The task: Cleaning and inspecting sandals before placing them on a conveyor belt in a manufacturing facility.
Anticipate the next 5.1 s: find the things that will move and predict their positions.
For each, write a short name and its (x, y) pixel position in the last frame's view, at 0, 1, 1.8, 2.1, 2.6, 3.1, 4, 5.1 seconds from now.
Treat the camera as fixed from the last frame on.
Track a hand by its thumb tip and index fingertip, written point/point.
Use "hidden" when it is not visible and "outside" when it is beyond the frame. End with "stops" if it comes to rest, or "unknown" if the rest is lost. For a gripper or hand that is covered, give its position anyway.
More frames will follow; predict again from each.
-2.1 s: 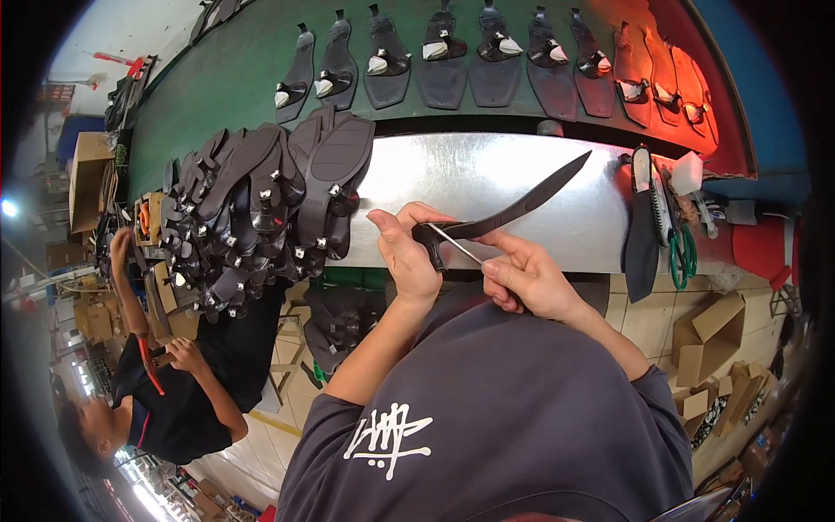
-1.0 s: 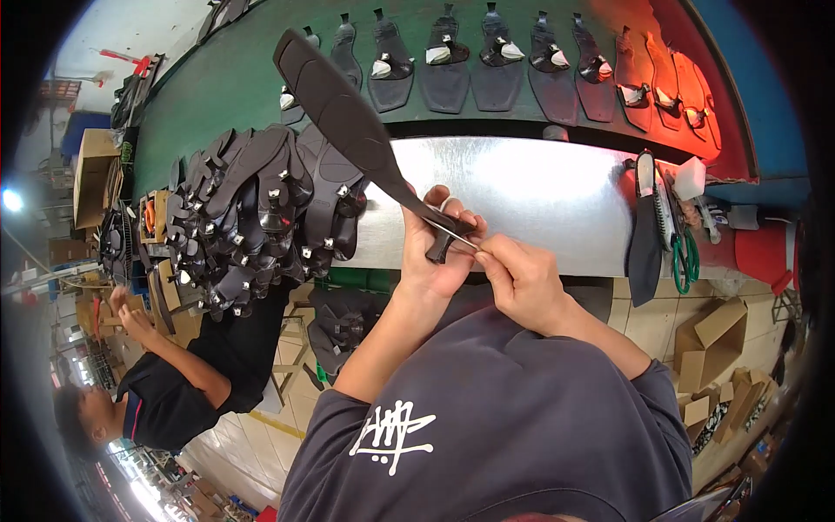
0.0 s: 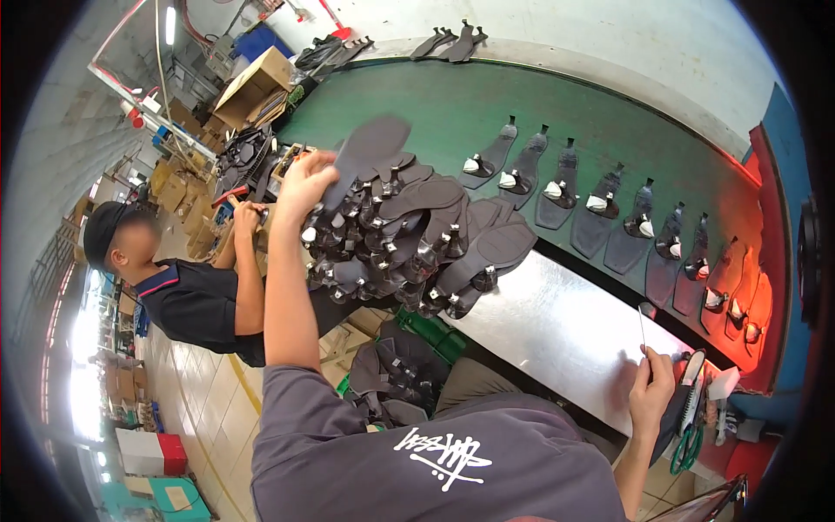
wooden-handled metal awl: (645, 347) (665, 366) (668, 379) stops
black heeled sandal sole: (489, 157) (495, 152) (477, 151) (453, 147) (432, 107) (616, 370) (585, 374) (583, 379)
left hand: (335, 172)/(337, 160) (490, 154)/(481, 150) (462, 148)/(457, 138) (440, 141)/(434, 130) (403, 106)/(393, 97) (559, 340)/(571, 327) (549, 356)/(560, 334) (550, 363)/(562, 340)
right hand: (649, 363)/(648, 349) (656, 388)/(669, 366) (615, 349)/(615, 334) (601, 367)/(601, 353) (585, 361)/(583, 352) (652, 362)/(652, 353) (582, 393)/(599, 355) (583, 393)/(590, 360)

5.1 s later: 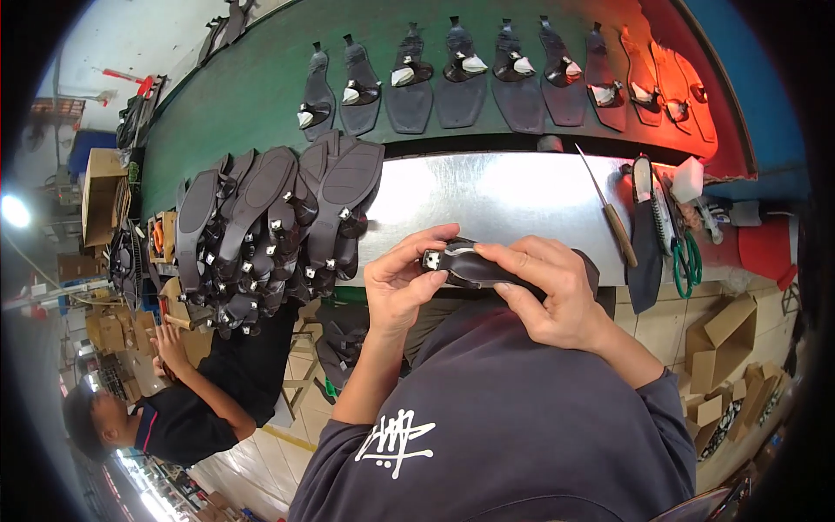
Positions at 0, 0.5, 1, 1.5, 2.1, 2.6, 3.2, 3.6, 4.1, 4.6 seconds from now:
wooden-handled metal awl: (609, 210) (609, 210) (609, 210) (609, 210) (609, 210) (609, 210) (609, 210) (609, 210) (599, 182) (501, 257)
black heeled sandal sole: (502, 268) (512, 280) (521, 276) (519, 272) (513, 279) (504, 276) (509, 284) (515, 287) (477, 209) (467, 198)
left hand: (446, 277)/(443, 243) (439, 289)/(445, 256) (453, 278)/(465, 243) (453, 269)/(467, 234) (457, 271)/(469, 241) (449, 257)/(466, 229) (457, 271)/(470, 267) (473, 275)/(475, 278) (414, 245)/(431, 236) (426, 233)/(440, 233)
right hand: (509, 289)/(488, 250) (508, 297)/(489, 259) (506, 291)/(492, 253) (504, 281)/(492, 271) (490, 310)/(489, 290) (491, 301)/(489, 286) (489, 295)/(491, 268) (492, 285)/(493, 272) (587, 192)/(588, 168) (517, 270)/(497, 244)

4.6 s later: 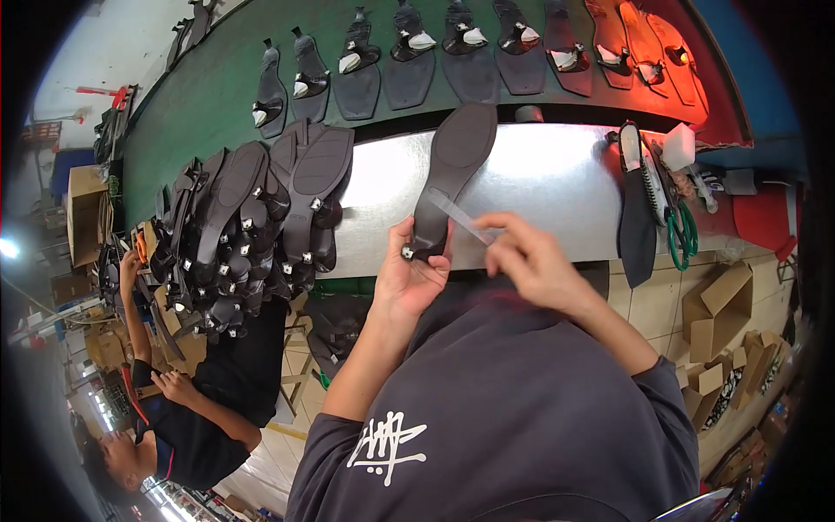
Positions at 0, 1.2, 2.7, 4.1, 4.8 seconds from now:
wooden-handled metal awl: (485, 238) (466, 249) (433, 291) (579, 158) (590, 169)
black heeled sandal sole: (446, 176) (466, 176) (389, 130) hidden hidden
black heeled sandal sole: (270, 94) (270, 94) (270, 94) (264, 93) (227, 71)
left hand: (404, 217)/(420, 215) (353, 212)/(407, 227) (329, 190)/(362, 183) (261, 110)/(255, 122) (226, 73)/(208, 78)
right hand: (503, 250)/(480, 223) (480, 254)/(465, 251) (441, 296)/(443, 302) (586, 172)/(583, 138) (597, 185)/(593, 149)

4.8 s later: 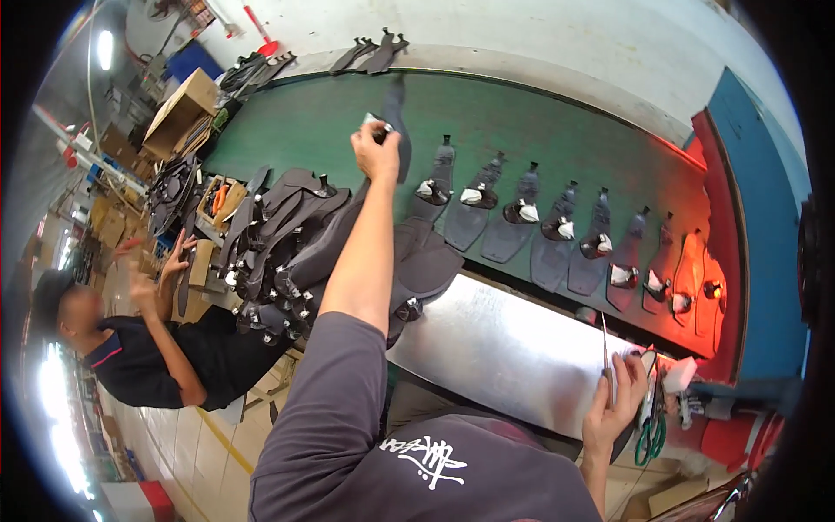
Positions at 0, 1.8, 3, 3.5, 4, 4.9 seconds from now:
black heeled sandal sole: (393, 130) (528, 390) (527, 403) (531, 410) (536, 400) (537, 406)
left hand: (394, 134)/(379, 126) (483, 374)/(496, 348) (483, 393)/(496, 368) (470, 393)/(487, 372) (488, 379)/(514, 362) (496, 384)/(514, 363)
right hand: (607, 384)/(617, 359) (518, 410)/(535, 384) (522, 415)/(526, 386) (513, 412)/(520, 387) (526, 402)/(532, 381) (509, 417)/(518, 404)

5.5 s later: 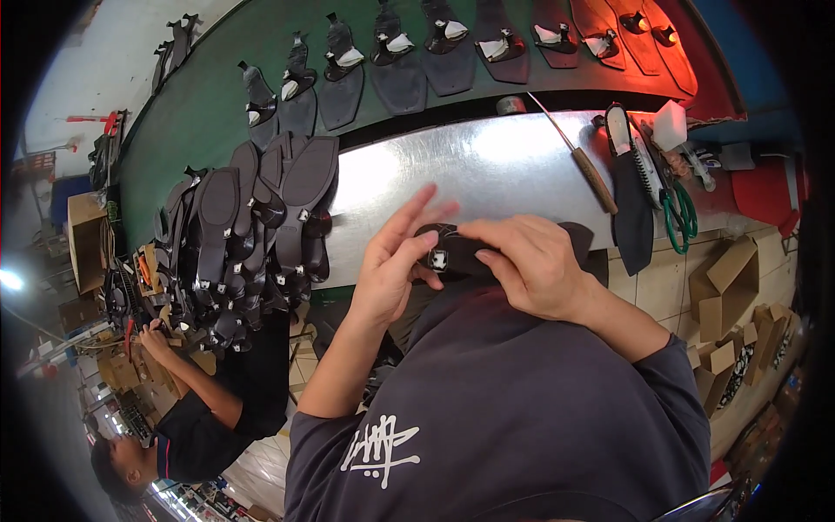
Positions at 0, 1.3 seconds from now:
black heeled sandal sole: (496, 248) (451, 178)
left hand: (431, 233)/(432, 190) (387, 220)/(404, 205)
right hand: (479, 265)/(476, 248) (570, 160)/(570, 130)

